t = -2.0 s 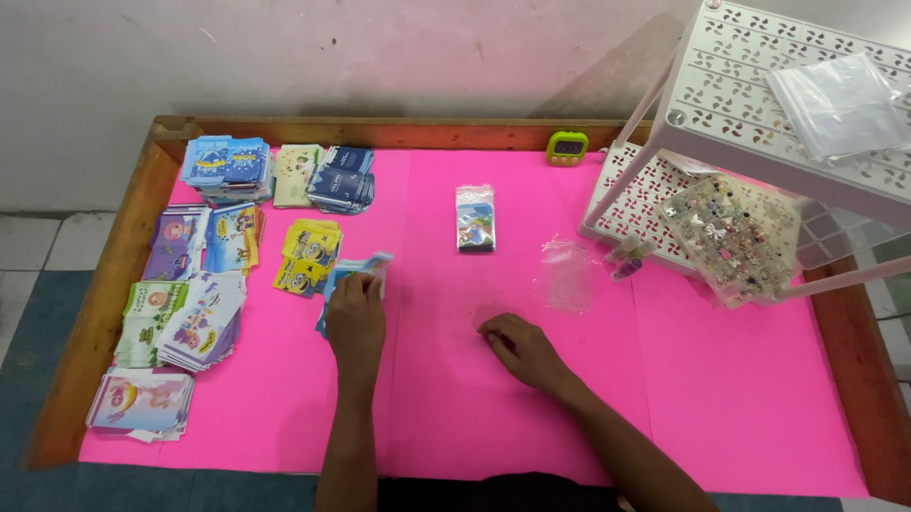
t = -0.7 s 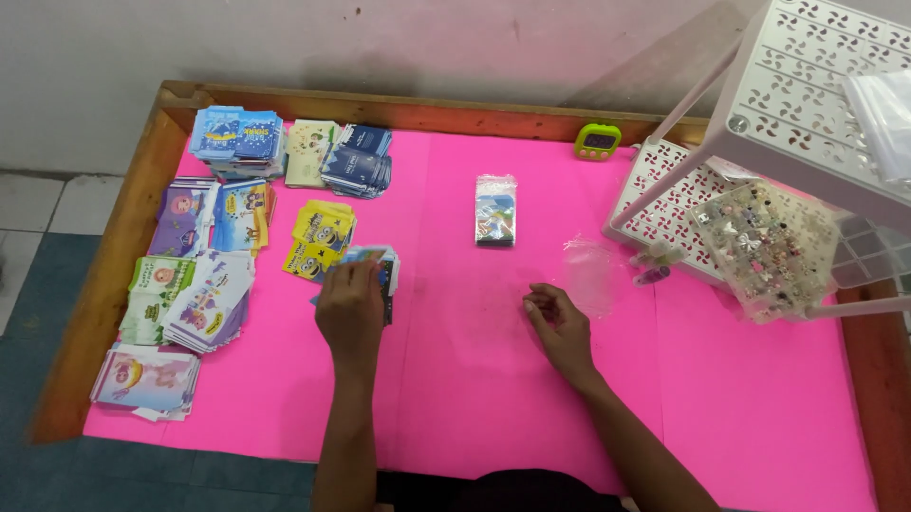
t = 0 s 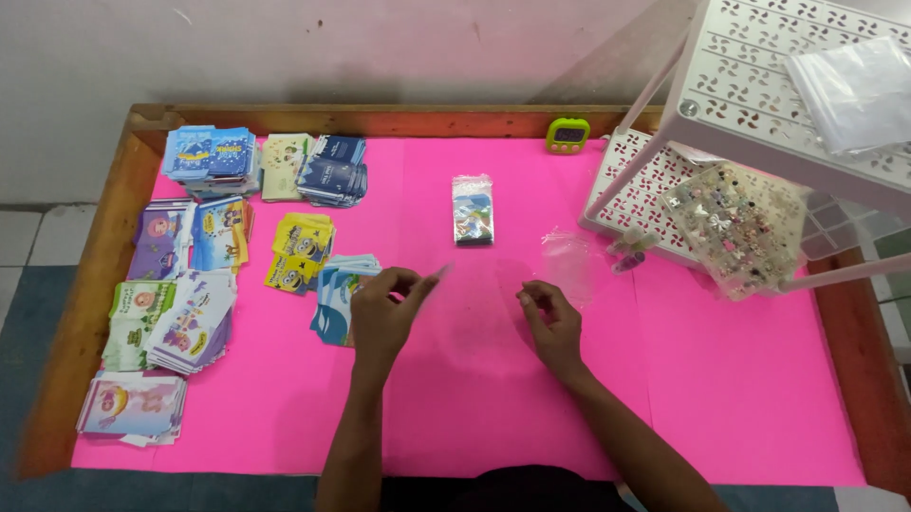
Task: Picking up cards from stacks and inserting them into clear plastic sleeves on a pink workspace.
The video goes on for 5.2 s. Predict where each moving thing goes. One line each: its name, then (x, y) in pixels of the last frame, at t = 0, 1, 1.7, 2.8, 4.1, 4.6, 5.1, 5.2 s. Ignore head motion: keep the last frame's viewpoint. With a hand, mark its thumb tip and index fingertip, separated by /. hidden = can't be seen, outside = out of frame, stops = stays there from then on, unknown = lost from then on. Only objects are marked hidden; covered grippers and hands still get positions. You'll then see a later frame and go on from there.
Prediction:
blue cartoon card with white back: (427, 284) (491, 308) (473, 303) stops
purple glue stick: (628, 262) (614, 278) (525, 313) (501, 296) (520, 327) (507, 305) (507, 304) (515, 310)
left hand: (442, 278)/(422, 286) (498, 322)/(499, 294) (479, 318)/(478, 301) (477, 323)/(477, 304) (477, 321)/(469, 283) (480, 325)/(470, 291) stops
right hand: (526, 298)/(526, 285) (596, 273)/(622, 276) (512, 318)/(519, 304) (493, 300)/(496, 287) (509, 332)/(515, 319) (499, 309)/(503, 298) (498, 309)/(503, 296) (506, 315)/(512, 303)

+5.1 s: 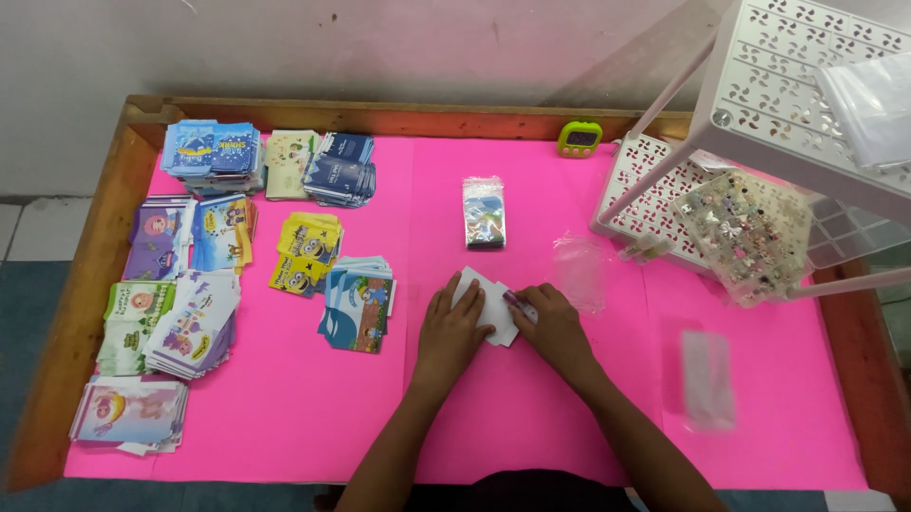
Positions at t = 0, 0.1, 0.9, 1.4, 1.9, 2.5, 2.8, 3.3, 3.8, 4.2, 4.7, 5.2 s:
purple glue stick: (521, 306) (528, 312) (530, 336) (520, 304) (530, 312) (534, 334) (533, 324) (522, 307) (532, 319) (538, 327) (533, 328) (517, 300)
right hand: (511, 312)/(517, 298) (520, 317)/(525, 305) (520, 345)/(524, 329) (512, 309)/(518, 298) (521, 318)/(528, 307) (521, 340)/(529, 331) (519, 331)/(529, 320) (513, 314)/(521, 305) (519, 324)/(530, 317) (527, 334)/(537, 323) (519, 335)/(529, 324) (509, 306)/(516, 295)

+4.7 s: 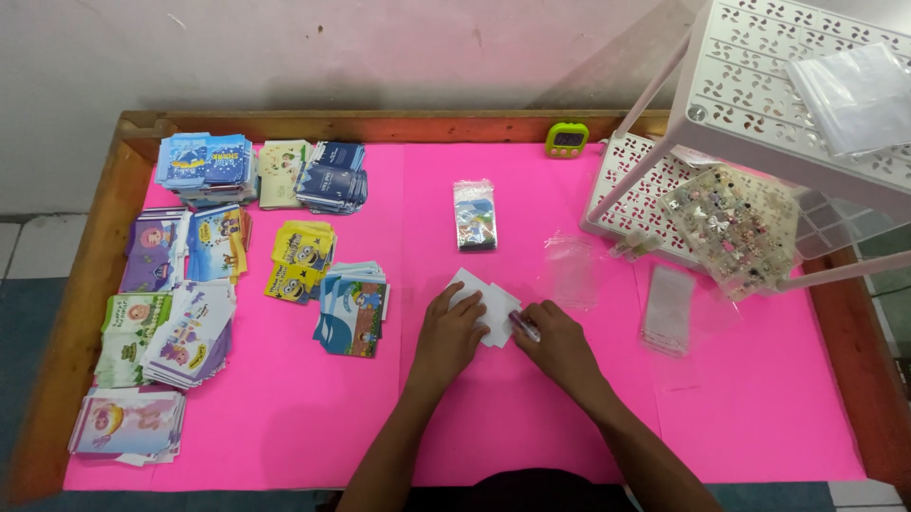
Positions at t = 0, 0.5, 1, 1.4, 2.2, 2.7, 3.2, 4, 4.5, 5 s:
purple glue stick: (527, 327) (510, 300) (515, 302) (524, 338) (509, 298) (516, 351) (519, 339) (625, 282) (642, 265) (631, 259)
left hand: (487, 326)/(484, 308) (487, 326)/(483, 308) (489, 329)/(483, 310) (493, 336)/(482, 310) (495, 341)/(483, 310) (483, 326)/(488, 309) (484, 324)/(485, 303) (482, 331)/(503, 313) (503, 370)/(508, 317) (487, 347)/(504, 314)
right hand: (513, 334)/(523, 323) (502, 306)/(509, 295) (508, 310)/(514, 300) (514, 345)/(519, 333) (502, 304)/(507, 295) (507, 356)/(509, 346) (511, 346)/(514, 332) (607, 292)/(622, 276) (623, 270)/(653, 264) (620, 290)/(662, 288)

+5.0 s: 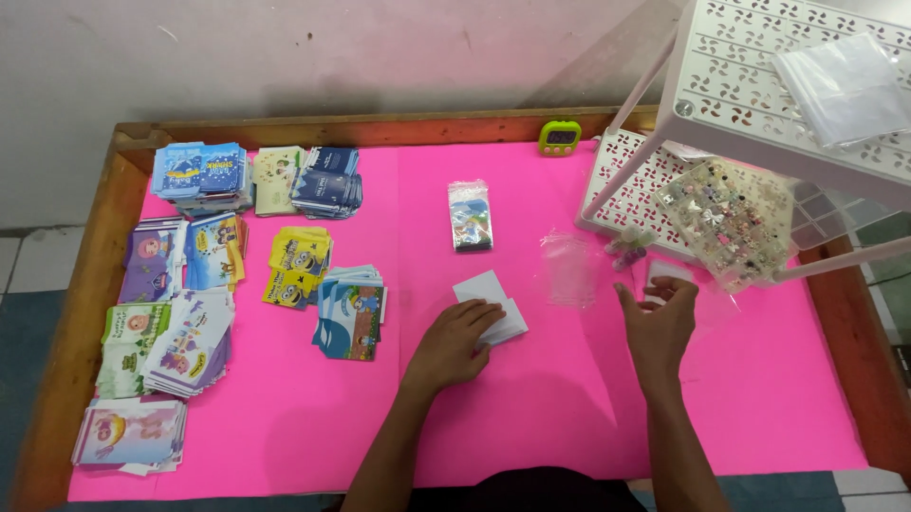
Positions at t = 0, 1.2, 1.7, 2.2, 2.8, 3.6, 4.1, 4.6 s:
left hand: (486, 348)/(502, 314) (477, 351)/(490, 312) (474, 349)/(489, 312) (476, 353)/(488, 311) (473, 352)/(488, 312) (486, 332)/(488, 322) (483, 326)/(484, 303) (474, 321)/(465, 309)
right hand: (617, 286)/(659, 283) (504, 340)/(521, 345) (538, 324)/(553, 330) (487, 349)/(502, 352) (516, 330)/(530, 336) (529, 323)/(540, 327) (511, 326)/(522, 304) (506, 321)/(507, 295)

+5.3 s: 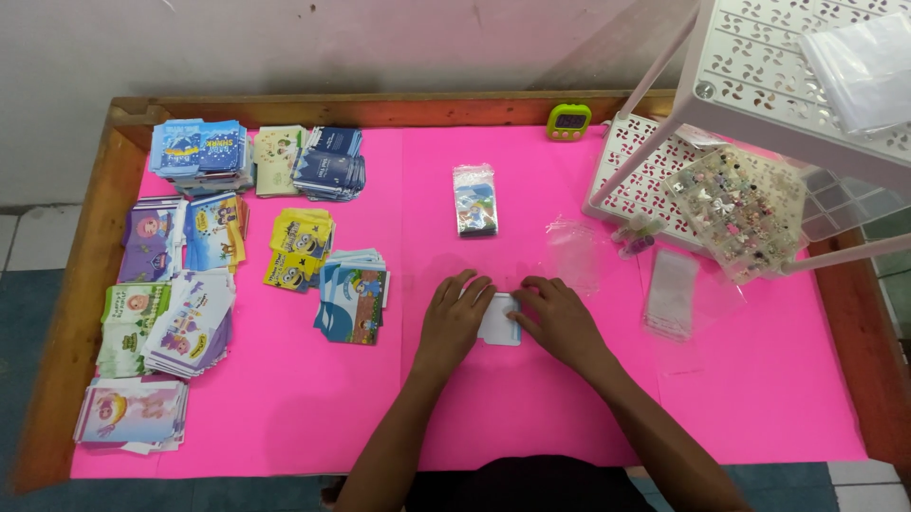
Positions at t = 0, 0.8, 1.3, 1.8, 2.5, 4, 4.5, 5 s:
blue cartoon card with white back: (490, 317) (491, 318) (493, 318) (492, 317) (490, 320) (496, 328) (505, 322) (506, 329)
left hand: (482, 302)/(492, 292) (482, 305)/(491, 303) (481, 305)/(497, 299) (481, 305)/(494, 301) (499, 310)/(495, 293) (491, 293)/(490, 293) (494, 299)/(492, 300) (496, 301)/(493, 304)
right hand: (514, 314)/(514, 295) (503, 292)/(514, 308) (521, 299)/(530, 309) (502, 294)/(512, 306) (521, 295)/(525, 294) (500, 289)/(499, 289) (512, 277)/(509, 278) (505, 283)/(505, 284)

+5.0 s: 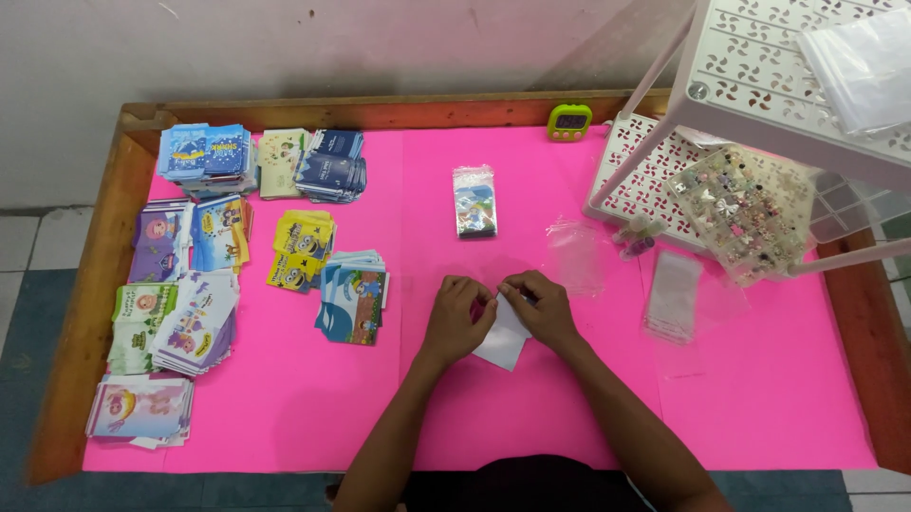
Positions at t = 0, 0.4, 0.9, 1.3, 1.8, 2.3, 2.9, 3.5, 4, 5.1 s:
blue cartoon card with white back: (503, 330) (506, 321) (497, 320) (465, 281) (468, 273) (471, 270) (492, 273) (498, 274) (494, 266) (493, 274)
left hand: (493, 302)/(489, 305) (493, 309)/(483, 312) (484, 300)/(482, 298) (441, 271)/(445, 272) (443, 271)/(440, 263) (446, 273)/(437, 259) (473, 289)/(471, 268) (484, 293)/(479, 280) (492, 291)/(485, 284) (494, 295)/(483, 291)
right hand: (503, 284)/(502, 285) (512, 275)/(510, 278) (519, 271)/(509, 278) (512, 283)/(510, 284) (524, 277)/(528, 306) (510, 288)/(513, 278) (503, 294)/(505, 280) (507, 290)/(541, 250) (498, 296)/(526, 254) (522, 284)/(551, 246)

